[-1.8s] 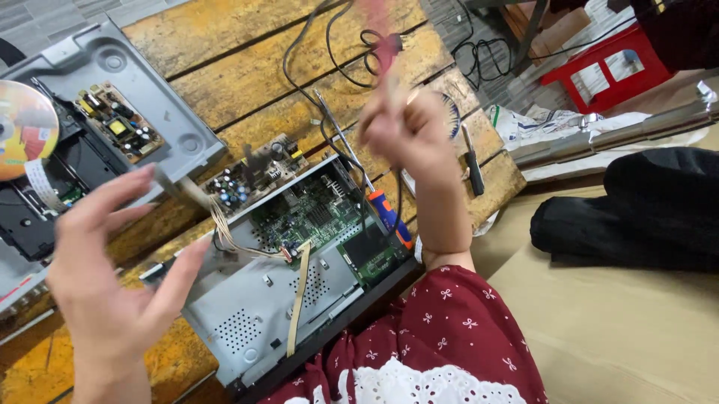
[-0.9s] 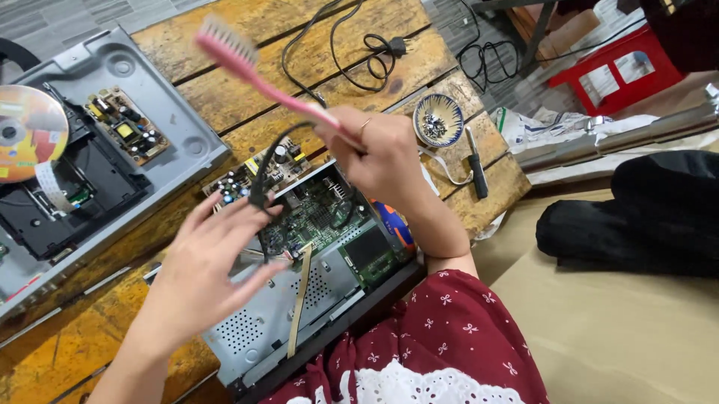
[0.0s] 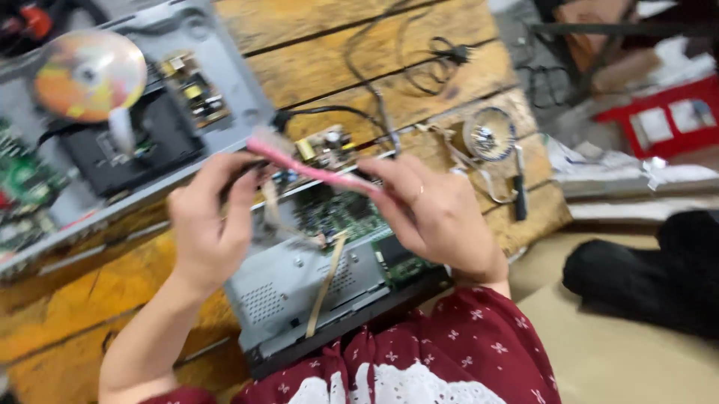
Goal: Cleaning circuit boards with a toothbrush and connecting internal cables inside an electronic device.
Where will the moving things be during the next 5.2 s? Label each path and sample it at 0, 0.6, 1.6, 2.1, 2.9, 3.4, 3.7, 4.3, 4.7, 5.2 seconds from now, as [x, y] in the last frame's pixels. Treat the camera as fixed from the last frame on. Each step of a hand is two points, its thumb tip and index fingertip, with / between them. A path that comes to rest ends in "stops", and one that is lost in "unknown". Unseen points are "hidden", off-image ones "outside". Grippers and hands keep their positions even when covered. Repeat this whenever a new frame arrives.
pink toothbrush: [315, 173] [330, 151] [296, 194] [320, 171] [345, 165] [324, 149] [316, 148] [392, 93] [398, 88] [313, 178]
black power cord: [331, 109] [308, 89] [310, 102] [280, 97] [281, 114] [283, 112] [285, 108] [366, 135] [324, 140] [284, 121]
left hand: [248, 176]/[261, 157] [248, 190]/[260, 184] [203, 159]/[231, 157] [164, 160]/[188, 140] [200, 176]/[221, 157] [212, 174]/[225, 186] [251, 194]/[223, 216] [274, 196]/[255, 197] [287, 185]/[276, 164] [255, 180]/[268, 164]
right hand: [377, 190]/[363, 161] [377, 205]/[340, 160] [340, 208]/[303, 188] [370, 193]/[329, 163] [391, 202]/[364, 163] [365, 187]/[342, 141] [357, 183]/[331, 144] [388, 149]/[385, 137] [360, 149]/[375, 129] [338, 206]/[341, 214]

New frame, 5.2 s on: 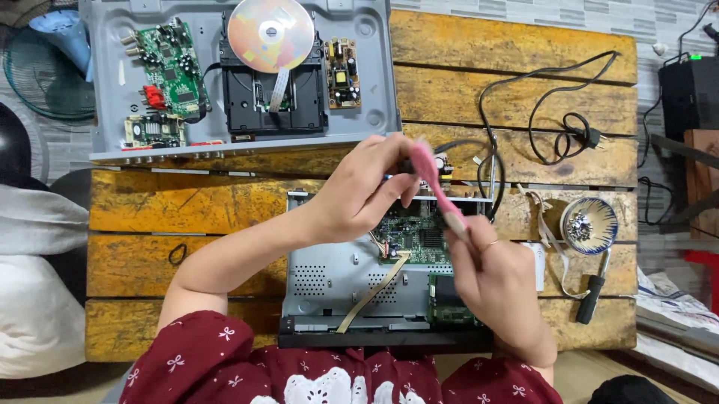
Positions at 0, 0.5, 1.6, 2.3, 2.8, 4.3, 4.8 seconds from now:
pink toothbrush: [440, 196] [445, 194] [477, 158] [479, 172] [534, 139] [545, 119] [446, 168]
black power cord: [466, 141] [466, 106] [444, 125] [439, 126] [452, 112] [470, 103] [404, 137]
left hand: [415, 178]/[425, 169] [420, 172]/[417, 156] [380, 138]/[405, 146] [364, 133]/[394, 130] [384, 138]/[384, 133] [378, 158]/[388, 142] [382, 157]/[395, 154]
right hand: [451, 230]/[450, 239] [452, 220]/[447, 243] [463, 207]/[458, 227] [472, 212]/[460, 226] [489, 184]/[492, 185] [509, 167]/[500, 164] [462, 190]/[451, 199]

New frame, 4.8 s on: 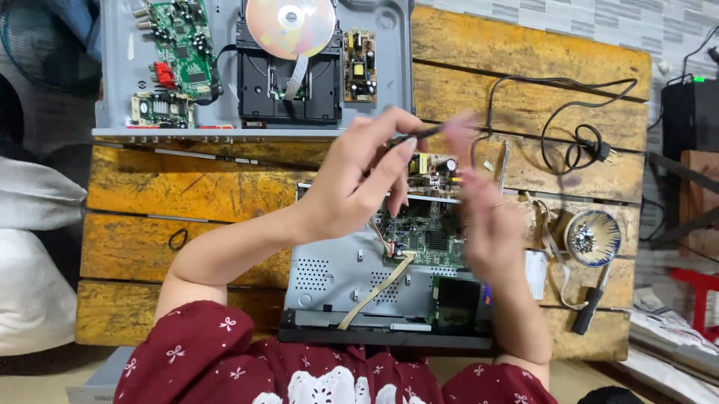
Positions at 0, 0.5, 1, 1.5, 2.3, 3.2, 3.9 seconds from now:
pink toothbrush: [466, 168] [502, 153] [514, 155] [657, 241] [615, 246] [455, 194] [583, 198]
black power cord: [436, 130] [463, 121] [471, 147] [484, 140] [489, 208] [481, 173] [453, 159]
left hand: [412, 149]/[424, 148] [410, 155]/[421, 161] [396, 171]/[423, 177] [396, 140]/[412, 136] [433, 199]/[463, 126] [420, 189]/[412, 177] [399, 165]/[385, 167]
right hand: [481, 192]/[468, 201] [496, 180]/[480, 187] [513, 185]/[485, 203] [533, 232]/[562, 201] [514, 237]/[508, 227] [456, 214]/[454, 224] [498, 211]/[503, 200]

